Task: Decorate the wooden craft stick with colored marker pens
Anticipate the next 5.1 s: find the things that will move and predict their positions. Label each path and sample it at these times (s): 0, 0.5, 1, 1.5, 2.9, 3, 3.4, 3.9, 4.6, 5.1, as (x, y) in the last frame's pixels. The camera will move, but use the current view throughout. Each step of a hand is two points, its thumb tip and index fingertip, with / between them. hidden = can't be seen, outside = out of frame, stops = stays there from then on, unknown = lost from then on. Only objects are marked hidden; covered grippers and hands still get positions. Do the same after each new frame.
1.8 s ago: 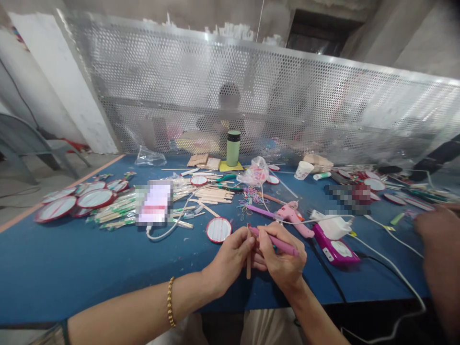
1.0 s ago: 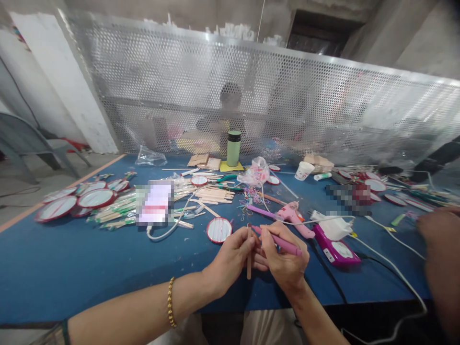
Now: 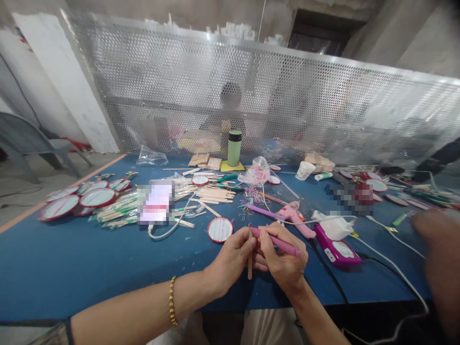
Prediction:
wooden craft stick: (250, 252) (252, 248) (246, 253) (249, 265) (247, 260) (248, 261) stops
pink marker pen: (276, 241) (297, 231) (284, 242) (277, 254) stops
left hand: (263, 236)/(257, 244) (269, 235)/(267, 249) (260, 237)/(256, 245) (261, 247)/(254, 258) (259, 246)/(254, 256) (258, 245)/(254, 256) (258, 246)/(253, 258) (259, 247)/(253, 260) (258, 246)/(254, 259) (259, 246)/(252, 263)
right hand: (263, 229)/(255, 236) (283, 220)/(276, 217) (270, 233)/(263, 232) (261, 240)/(256, 244) stops

